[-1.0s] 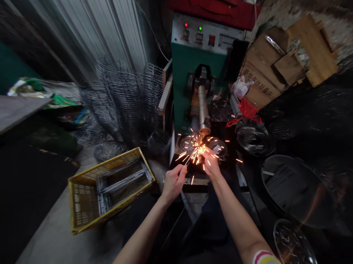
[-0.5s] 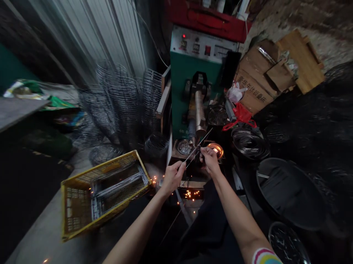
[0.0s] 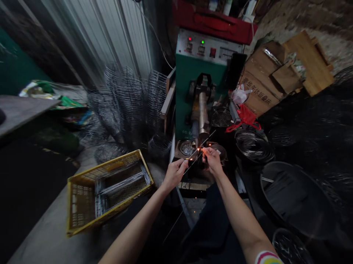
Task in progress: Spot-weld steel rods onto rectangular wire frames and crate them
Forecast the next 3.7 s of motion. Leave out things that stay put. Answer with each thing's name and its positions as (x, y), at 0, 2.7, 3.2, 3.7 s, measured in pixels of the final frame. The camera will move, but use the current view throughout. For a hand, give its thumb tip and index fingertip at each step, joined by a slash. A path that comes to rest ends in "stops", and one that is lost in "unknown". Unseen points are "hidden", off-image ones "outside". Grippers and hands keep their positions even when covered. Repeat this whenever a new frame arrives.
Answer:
rectangular wire frame: (195, 158) (201, 193) (205, 176) (168, 196)
short steel rods: hidden (277, 189) (278, 192) (276, 198)
left hand: (188, 161)/(187, 170) (186, 198)/(185, 200) (180, 205)/(180, 207) (109, 247)/(121, 242)
right hand: (203, 147)/(204, 152) (269, 195)/(272, 197) (277, 193)/(281, 191) (269, 198)/(271, 191)

